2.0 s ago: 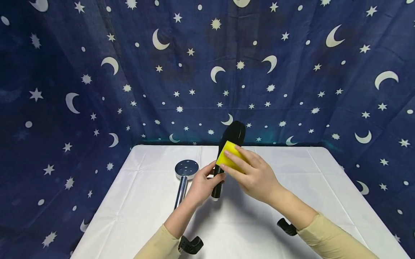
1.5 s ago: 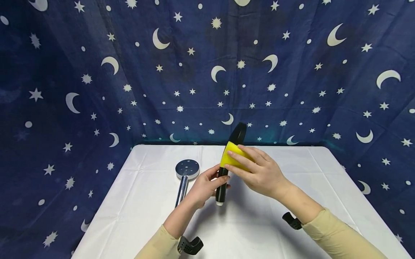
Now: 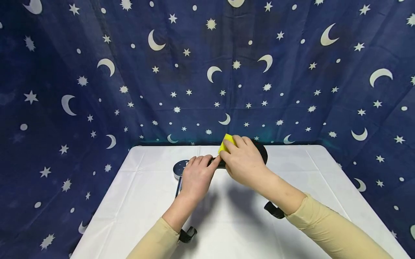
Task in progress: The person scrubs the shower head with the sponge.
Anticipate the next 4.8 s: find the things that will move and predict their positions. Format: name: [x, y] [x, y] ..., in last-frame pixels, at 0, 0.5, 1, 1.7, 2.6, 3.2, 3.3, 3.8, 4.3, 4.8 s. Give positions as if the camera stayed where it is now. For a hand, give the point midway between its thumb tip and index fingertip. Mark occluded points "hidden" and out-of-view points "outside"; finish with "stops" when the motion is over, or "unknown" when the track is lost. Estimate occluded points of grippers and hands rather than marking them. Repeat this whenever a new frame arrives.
black shower head: [224, 161] [230, 160] [228, 157] [224, 151] [216, 144] [218, 147] [218, 146] [217, 140] [224, 159] [217, 149]
yellow sponge: [227, 144] [253, 137] [241, 129] [253, 131] [234, 139] [244, 128] [245, 127] [216, 151] [239, 122] [217, 153]
left hand: [217, 161] [213, 160] [212, 156] [212, 157] [210, 156] [210, 160] [211, 161] [215, 165] [223, 175] [217, 171]
right hand: [228, 156] [257, 139] [241, 136] [250, 137] [234, 148] [244, 134] [246, 131] [219, 161] [239, 127] [219, 161]

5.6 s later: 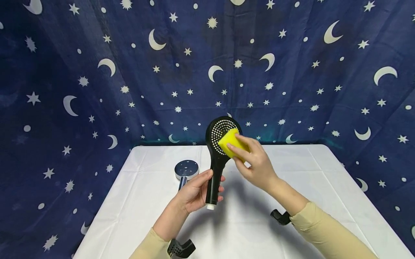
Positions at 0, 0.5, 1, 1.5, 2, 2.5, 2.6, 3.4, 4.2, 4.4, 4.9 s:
black shower head: [219, 153] [215, 152] [214, 151] [221, 154] [218, 152] [225, 157] [223, 157] [213, 152] [208, 150] [205, 152] [203, 155]
yellow sponge: [231, 142] [239, 142] [236, 145] [237, 129] [221, 151] [231, 132] [223, 139] [217, 190] [219, 178] [218, 188] [217, 182]
right hand: [234, 151] [240, 151] [239, 154] [239, 133] [225, 159] [234, 139] [229, 143] [222, 198] [224, 187] [223, 198] [221, 192]

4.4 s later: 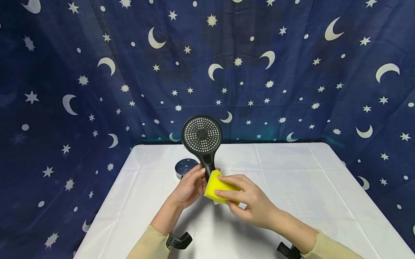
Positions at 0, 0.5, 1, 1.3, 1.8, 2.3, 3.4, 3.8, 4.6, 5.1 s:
black shower head: [205, 151] [203, 153] [202, 154] [193, 150] [192, 154] [192, 155] [192, 157] [195, 161] [205, 165] [195, 158]
yellow sponge: [218, 186] [217, 181] [217, 151] [213, 183] [219, 183] [218, 184] [220, 185] [215, 181] [212, 142] [214, 178]
left hand: [211, 167] [210, 171] [210, 167] [200, 164] [201, 165] [198, 160] [188, 154] [194, 159] [202, 162] [194, 156]
right hand: [223, 197] [221, 191] [219, 162] [218, 192] [224, 191] [223, 191] [225, 193] [217, 189] [215, 148] [217, 183]

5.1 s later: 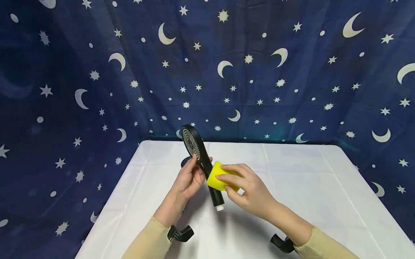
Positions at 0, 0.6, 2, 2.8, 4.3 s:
black shower head: [202, 156] [202, 159] [215, 176] [215, 172] [213, 168]
yellow sponge: [220, 177] [217, 179] [217, 164] [226, 194] [226, 168]
right hand: [224, 182] [221, 185] [218, 173] [229, 204] [230, 172]

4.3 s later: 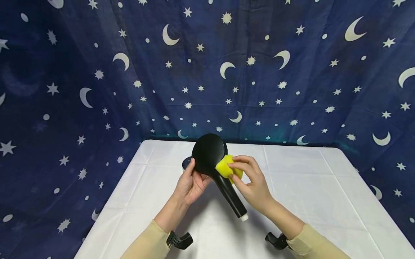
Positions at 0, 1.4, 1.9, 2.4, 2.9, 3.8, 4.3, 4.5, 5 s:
black shower head: [215, 168] [222, 183] [215, 173] [215, 170] [201, 163] [214, 170] [213, 173] [216, 175] [219, 181]
yellow sponge: [228, 168] [231, 151] [218, 189] [220, 184] [220, 194] [217, 209] [209, 192] [212, 193] [230, 149]
left hand: [199, 156] [212, 161] [202, 155] [202, 157] [186, 153] [202, 153] [205, 154] [204, 157] [209, 160]
right hand: [232, 172] [232, 159] [220, 200] [224, 191] [226, 197] [221, 218] [215, 201] [218, 201] [232, 156]

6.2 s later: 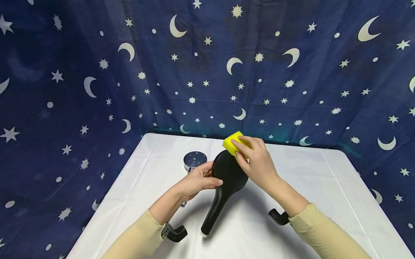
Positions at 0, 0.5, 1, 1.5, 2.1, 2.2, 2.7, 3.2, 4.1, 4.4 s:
black shower head: [224, 186] [222, 190] [223, 183] [221, 169] [219, 168] [220, 167] [222, 169] [222, 167] [215, 158] [219, 161]
yellow sponge: [234, 143] [222, 155] [226, 150] [230, 159] [221, 193] [222, 184] [246, 151] [232, 173] [233, 218] [256, 219]
left hand: [226, 173] [227, 176] [229, 171] [214, 155] [211, 157] [211, 157] [213, 159] [212, 157] [205, 149] [211, 151]
right hand: [234, 151] [227, 160] [232, 154] [232, 167] [226, 201] [228, 189] [247, 155] [237, 178] [238, 224] [259, 220]

